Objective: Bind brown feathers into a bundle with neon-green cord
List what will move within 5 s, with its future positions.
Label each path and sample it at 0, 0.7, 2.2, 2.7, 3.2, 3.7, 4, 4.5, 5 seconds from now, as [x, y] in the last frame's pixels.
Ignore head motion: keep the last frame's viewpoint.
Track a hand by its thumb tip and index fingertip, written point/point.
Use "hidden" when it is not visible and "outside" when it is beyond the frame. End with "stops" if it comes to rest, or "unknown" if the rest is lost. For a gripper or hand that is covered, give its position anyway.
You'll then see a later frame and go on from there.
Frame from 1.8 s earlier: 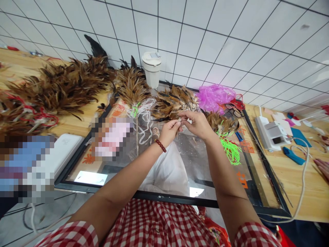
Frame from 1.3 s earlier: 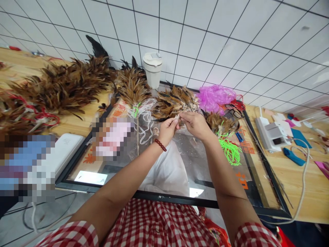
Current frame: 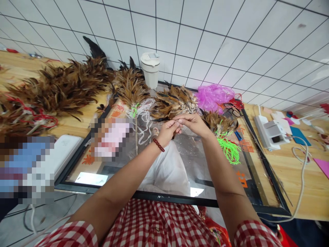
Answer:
loose brown feather tuft: hidden hidden [177, 128] [185, 142] stops
left hand: [182, 121]/[181, 127] [179, 120]/[179, 123] [177, 118]/[176, 121] [176, 116]/[175, 121] [181, 120]/[180, 125] [186, 126]/[183, 131] [187, 128]/[184, 132] [184, 124]/[186, 129] [183, 124]/[182, 128]
right hand: [178, 121]/[174, 121] [179, 114]/[178, 116] [179, 122]/[180, 124] [188, 135]/[186, 137] [183, 125]/[179, 122] [185, 126]/[179, 123] [184, 127]/[179, 124] [182, 124]/[183, 127] [184, 123]/[180, 118]

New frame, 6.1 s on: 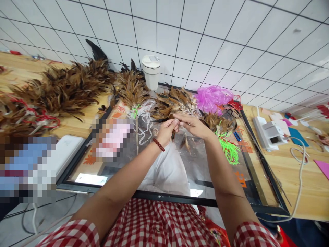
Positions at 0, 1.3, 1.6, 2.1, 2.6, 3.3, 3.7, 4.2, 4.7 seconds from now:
small brown feather bundle: [174, 130] [173, 129] [172, 129] [171, 130] [172, 130] [178, 138] [174, 148] [176, 144] [179, 138]
neon-green cord: hidden [217, 142] [250, 137] [246, 133] [241, 128] [192, 123] [189, 150] [184, 147] [185, 141]
left hand: [179, 119]/[178, 125] [176, 117]/[176, 123] [176, 117]/[176, 123] [175, 117]/[176, 123] [177, 118]/[177, 124] [187, 129]/[185, 135] [184, 147]/[180, 150] [187, 138]/[182, 144] [189, 131]/[185, 136]
right hand: [180, 123]/[172, 116] [224, 143]/[224, 145] [262, 136]/[266, 137] unknown

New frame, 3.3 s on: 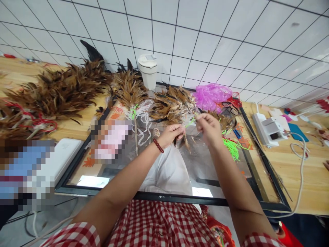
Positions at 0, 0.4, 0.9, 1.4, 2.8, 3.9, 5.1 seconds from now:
small brown feather bundle: [177, 137] [174, 147] [176, 144] [179, 138] [179, 133] [174, 128] [181, 139]
neon-green cord: [191, 122] [189, 150] [183, 147] [184, 140] [185, 131] [175, 124] [186, 129]
left hand: [186, 128]/[184, 134] [184, 146]/[179, 150] [187, 138]/[182, 143] [188, 130]/[185, 135] [186, 127]/[184, 134] [180, 120]/[177, 122] [189, 133]/[186, 140]
right hand: [199, 116]/[199, 120] [227, 120]/[230, 121] [187, 140]/[184, 136] [186, 131]/[183, 125] [187, 129]/[186, 133] [181, 125]/[181, 127] [189, 121]/[188, 121]

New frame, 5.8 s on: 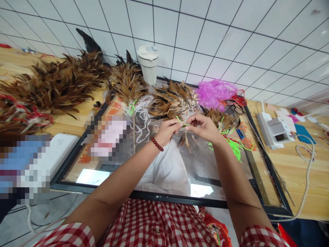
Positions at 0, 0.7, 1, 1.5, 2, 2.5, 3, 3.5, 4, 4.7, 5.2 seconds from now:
small brown feather bundle: [177, 129] [175, 125] [174, 124] [183, 123] [188, 125] [189, 135] [227, 105] [235, 127] [230, 123] stops
neon-green cord: [182, 123] [179, 123] [179, 124] [182, 122] [183, 123] [179, 126] [204, 111] [219, 134] [218, 135] hidden hidden
loose brown feather tuft: [185, 141] [185, 141] [185, 141] [185, 141] [185, 141] [185, 141] [185, 141] [185, 141] [185, 141] [185, 141] [185, 122]
left hand: [185, 124]/[182, 129] [179, 122]/[182, 122] [179, 121]/[180, 121] [179, 121]/[178, 123] [173, 116]/[174, 120] [173, 114]/[170, 119] [178, 119]/[177, 121] [177, 119]/[175, 121] [173, 116]/[171, 119] [180, 121]/[177, 124] [178, 119]/[176, 122]
right hand: [185, 128]/[187, 126] [180, 128]/[181, 128] [183, 122]/[182, 123] [187, 118]/[187, 122] [190, 127]/[191, 126] [187, 143]/[187, 143] [218, 106]/[218, 108] [238, 129]/[235, 129] [236, 115]/[237, 106] [191, 131]/[182, 132] [187, 126]/[187, 127]

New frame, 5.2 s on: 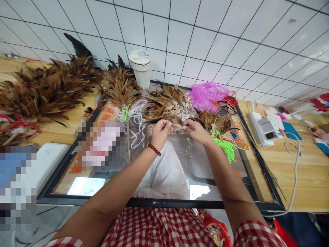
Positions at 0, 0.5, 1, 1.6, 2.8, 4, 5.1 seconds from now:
left hand: [172, 123]/[170, 125] [178, 127]/[174, 134] [176, 124]/[176, 127] [183, 133]/[179, 138] [177, 124]/[175, 126] stops
right hand: [181, 129]/[182, 130] [177, 129]/[179, 131] [176, 132]/[179, 127] [179, 128]/[178, 129] [180, 121]/[181, 118] [174, 135]/[174, 118] [182, 122]/[178, 118]

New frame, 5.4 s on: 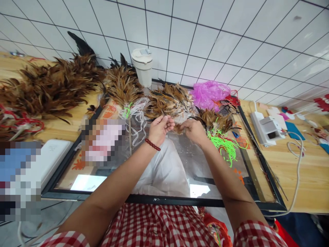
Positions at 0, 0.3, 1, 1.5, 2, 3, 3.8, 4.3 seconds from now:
loose brown feather tuft: [169, 123] [177, 125] [174, 126] [173, 125] [176, 128] [170, 122] [176, 125] [175, 128]
left hand: [169, 115]/[169, 117] [182, 125]/[180, 129] [178, 122]/[178, 124] [176, 120]/[176, 122] [181, 125]/[180, 128] [172, 118]/[172, 119] [179, 122]/[178, 125] [180, 125]/[179, 125]
right hand: [186, 128]/[178, 128] [180, 123]/[178, 123] [190, 123]/[187, 120] [191, 124]/[190, 125] [178, 126]/[180, 125] [186, 125]/[183, 123] [180, 123]/[182, 127] [175, 132]/[175, 112]

